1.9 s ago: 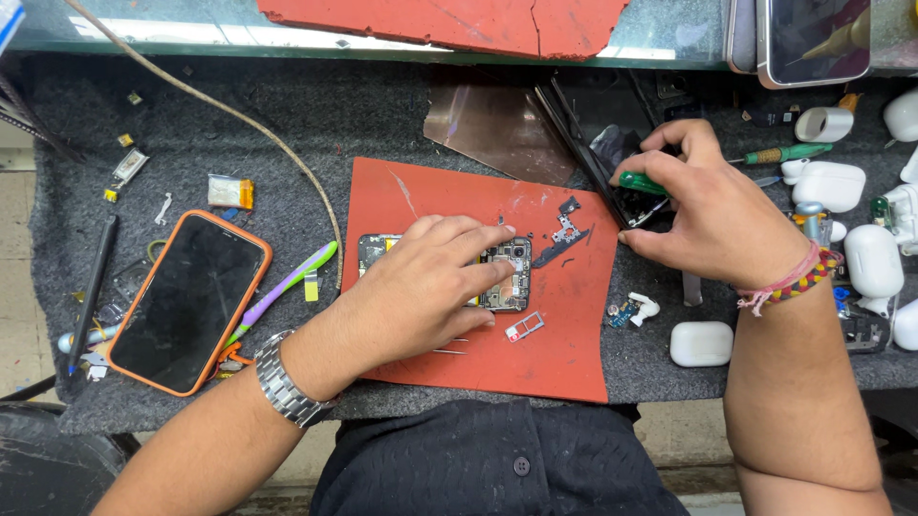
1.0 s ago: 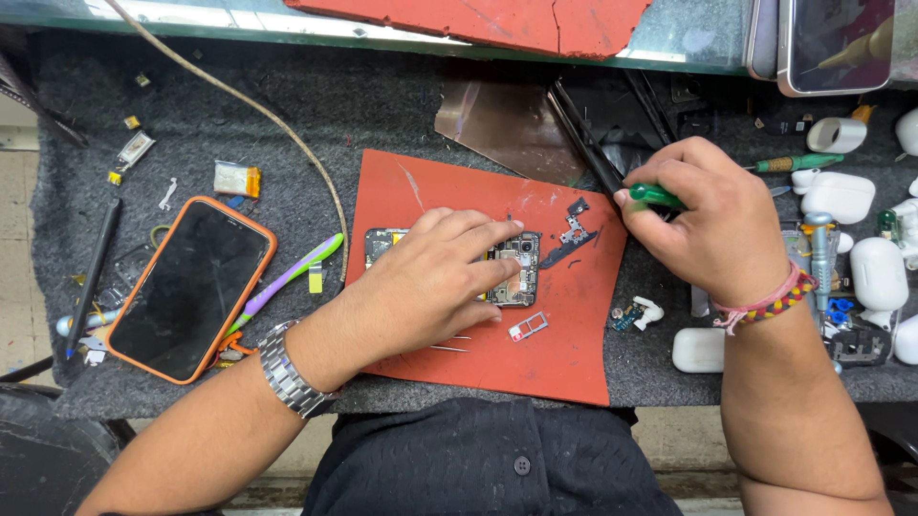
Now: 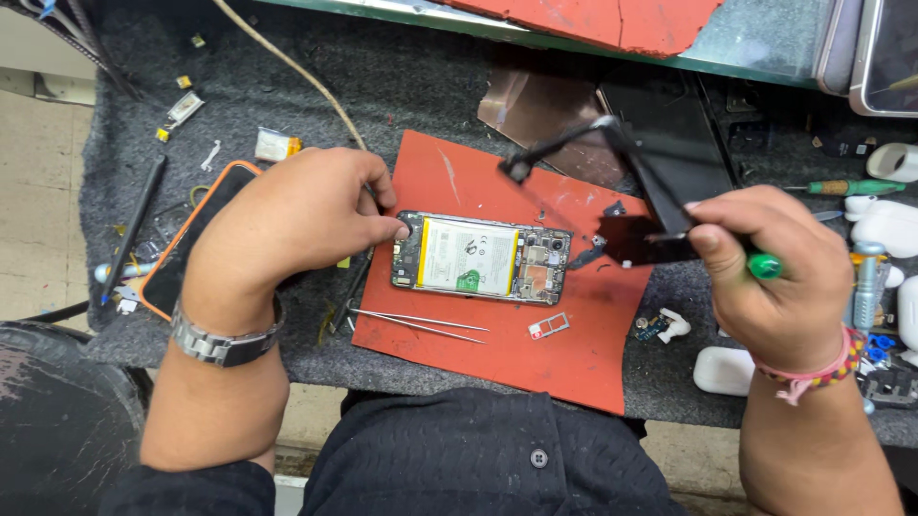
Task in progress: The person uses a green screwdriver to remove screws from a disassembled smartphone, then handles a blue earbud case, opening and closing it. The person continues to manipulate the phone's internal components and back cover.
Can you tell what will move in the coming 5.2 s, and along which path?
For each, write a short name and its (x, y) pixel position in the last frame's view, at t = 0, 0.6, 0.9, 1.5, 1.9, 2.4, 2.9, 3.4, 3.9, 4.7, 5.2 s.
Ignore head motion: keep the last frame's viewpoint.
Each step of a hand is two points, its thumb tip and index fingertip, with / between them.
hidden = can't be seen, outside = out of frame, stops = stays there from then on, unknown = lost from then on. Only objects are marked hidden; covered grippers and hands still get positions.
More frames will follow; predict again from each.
green-handled screwdriver: (765, 267) (608, 275) (631, 247) (653, 238) (651, 240) (621, 255) (577, 253) (627, 262) (634, 259) (651, 230) (671, 149)
black phone back frame: (602, 193) (498, 273) (524, 281) (513, 268) (513, 270) (508, 270) (517, 271) (520, 260) (516, 271) (516, 279) (534, 256)
disassembled smartphone with exposed battery: (479, 259) (479, 259) (479, 259) (479, 259) (479, 259) (479, 259) (508, 261) (520, 251) (519, 271) (517, 284) (535, 259)
left hand: (394, 231)/(378, 215) (438, 176)/(430, 146) (507, 351)/(551, 258) (478, 314)/(528, 256) (478, 319)/(532, 253) (489, 317)/(542, 264) (492, 318)/(543, 258) (511, 273)/(504, 237) (506, 299)/(515, 271) (508, 274)/(538, 252) (509, 261)/(540, 219)
right hand: (692, 223)/(701, 213) (562, 268)/(562, 246) (583, 246)/(591, 214) (610, 238)/(612, 216) (611, 241)/(613, 221) (584, 273)/(588, 235) (552, 310)/(568, 237) (572, 281)/(580, 233) (593, 262)/(588, 235) (609, 239)/(614, 199) (599, 252)/(628, 182)

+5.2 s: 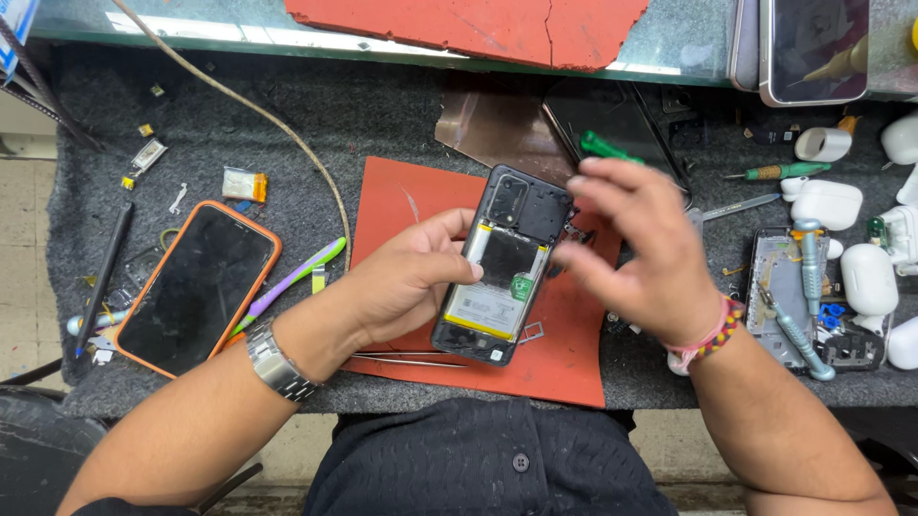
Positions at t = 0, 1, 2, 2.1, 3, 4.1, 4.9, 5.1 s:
black phone back frame: (502, 265) (501, 230) (492, 245) (490, 244) (505, 261) (504, 272) (501, 286) (498, 292)
disassembled smartphone with exposed battery: (499, 268) (498, 235) (488, 244) (487, 245) (500, 265) stops
left hand: (479, 272)/(505, 230) (455, 211)/(499, 191) (462, 194)/(498, 209) (462, 195)/(499, 208) (492, 237)/(527, 222) (485, 237)/(524, 224) (478, 227)/(523, 233) (464, 222)/(516, 229)
right hand: (562, 255)/(579, 188) (511, 338)/(504, 311) (503, 358)/(493, 325) (501, 363)/(493, 319) (538, 241)/(555, 196) (534, 269)/(557, 216) (562, 289)/(557, 209) (544, 285)/(525, 223)

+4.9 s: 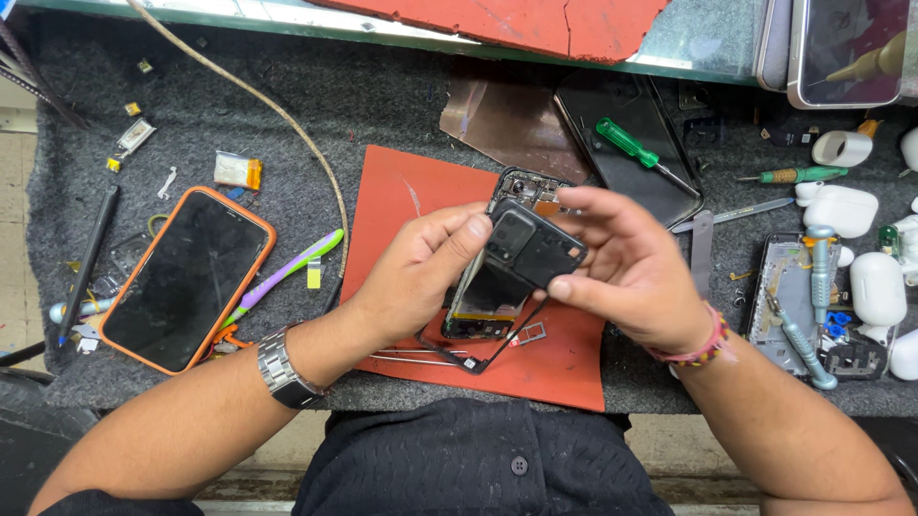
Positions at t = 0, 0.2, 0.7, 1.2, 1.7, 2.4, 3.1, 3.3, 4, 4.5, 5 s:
black phone back frame: (503, 284) (500, 290) (578, 260) (561, 285) (565, 286) (515, 276) (520, 280) (520, 284) (522, 284) (510, 275) (506, 271)
disassembled smartphone with exposed battery: (502, 258) (506, 257) (502, 259) (488, 264) (481, 263) (504, 274) (513, 281) (515, 287) (517, 287) (505, 280) (505, 274)
left hand: (482, 222)/(528, 229) (468, 216)/(520, 224) (484, 216)/(520, 232) (464, 207)/(497, 212) (489, 228)/(492, 205) (484, 232)/(535, 207) (505, 269)/(541, 239) (503, 267)/(540, 243) (494, 263)/(534, 246) (488, 234)/(532, 228) (489, 232)/(527, 202)
right hand: (566, 288)/(564, 205) (547, 283)/(529, 218) (634, 208)/(629, 150) (611, 238)/(607, 185) (621, 226)/(613, 182) (568, 254)/(585, 204) (582, 242)/(587, 221) (585, 270)/(592, 242) (588, 271)/(594, 250) (537, 295)/(567, 204) (536, 246)/(556, 191)

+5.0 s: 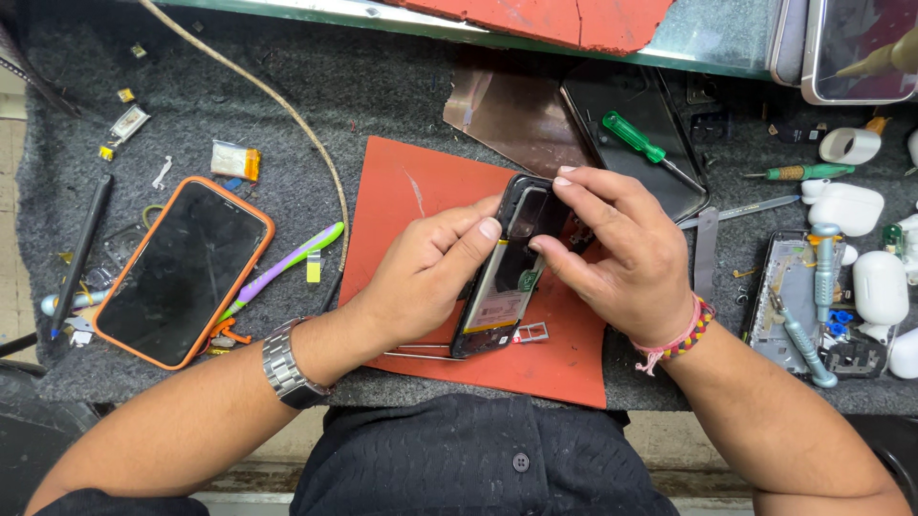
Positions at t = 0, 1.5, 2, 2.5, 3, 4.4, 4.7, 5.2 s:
black phone back frame: (509, 267) (509, 279) (505, 295) (522, 306) (543, 256) (555, 202) (536, 187) (548, 176)
disassembled smartphone with exposed battery: (508, 269) (506, 282) (502, 298) (520, 308) (542, 261) (556, 205) (537, 190) (548, 179)
left hand: (493, 227)/(532, 197) (509, 243)/(545, 245) (515, 249)/(541, 264) (531, 215)/(546, 256) (528, 172)/(558, 205) (531, 287)/(546, 296) (528, 279)/(556, 273) (533, 307)/(522, 328)
right hand: (540, 241)/(561, 185) (567, 241)/(571, 206) (585, 245)/(583, 286) (604, 236)/(598, 267) (607, 167)/(580, 184) (603, 254)/(551, 262) (570, 285)/(558, 316) (572, 279)/(581, 322)

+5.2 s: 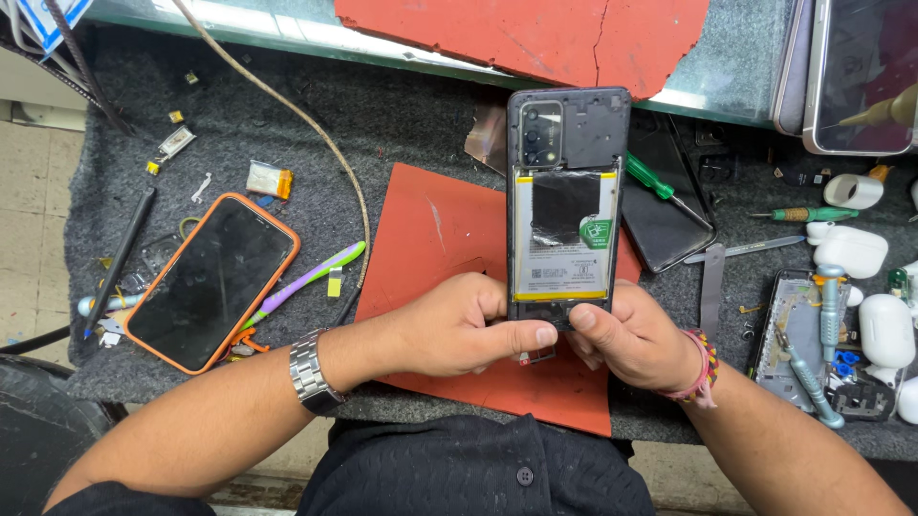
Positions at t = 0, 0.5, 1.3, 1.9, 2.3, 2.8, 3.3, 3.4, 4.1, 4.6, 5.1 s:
black phone back frame: (565, 211) (546, 265) (533, 363) (531, 345) (531, 324) (515, 305) (591, 256) (586, 249) (595, 238) (561, 292) (532, 227)
disassembled smartphone with exposed battery: (565, 214) (545, 268) (534, 366) (532, 347) (530, 325) (509, 305) (581, 255) (577, 249) (583, 237) (549, 290) (529, 233)
smartphone in orange case: (211, 282) (211, 282) (211, 282) (211, 282) (211, 282) (211, 282) (211, 282) (211, 282) (218, 288) (492, 241) (725, 222)
left hand: (547, 337)/(535, 357) (500, 248)/(513, 308) (504, 257)/(500, 318) (496, 235)/(517, 291) (471, 214)/(501, 274) (450, 186)/(498, 236) (394, 241)/(372, 188) (317, 265)/(259, 189) (264, 293)/(190, 220) (507, 227)/(494, 169) (799, 302)/(782, 294)
right hand: (585, 311)/(592, 353) (611, 308)/(543, 306) (598, 307)/(552, 332) (589, 309)/(533, 324) (579, 301)/(531, 323) (558, 324)/(516, 335) (607, 255)/(574, 235) (603, 248)/(571, 231) (605, 240)/(581, 223) (561, 273)/(541, 252) (590, 295)/(579, 261)

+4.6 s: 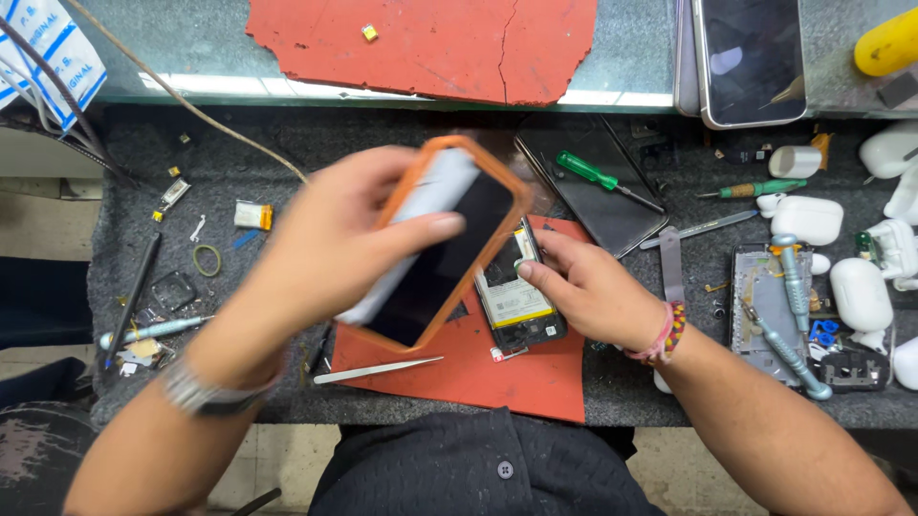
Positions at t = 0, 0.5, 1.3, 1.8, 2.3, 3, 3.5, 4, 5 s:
black phone back frame: (516, 287) (498, 233) (507, 266) (472, 221) stops
disassembled smartphone with exposed battery: (516, 290) (503, 241) (517, 266) (517, 248) stops
smartphone in orange case: (435, 244) (674, 208) (669, 215) stops
blue earbud case: hidden hidden hidden outside (247, 222) (357, 173) (382, 199) (384, 206) (393, 192)
beige braided charging cable: (258, 148) (258, 148) (258, 148) (258, 148) (258, 148) (236, 161) (229, 183) (239, 183) (224, 190)
left hand: (446, 230)/(436, 181) (756, 276)/(741, 271) outside outside (164, 219)/(239, 166) (300, 161)/(341, 124) (355, 195)/(357, 167) (363, 209)/(366, 176) (371, 222)/(379, 153)
right hand: (526, 273)/(510, 255) (569, 294)/(554, 263) (530, 269)/(518, 237) (481, 300)/(472, 275) (343, 364)/(330, 343) (444, 233)/(419, 256) (431, 251)/(413, 285) (433, 254)/(415, 282) (432, 253)/(409, 261)

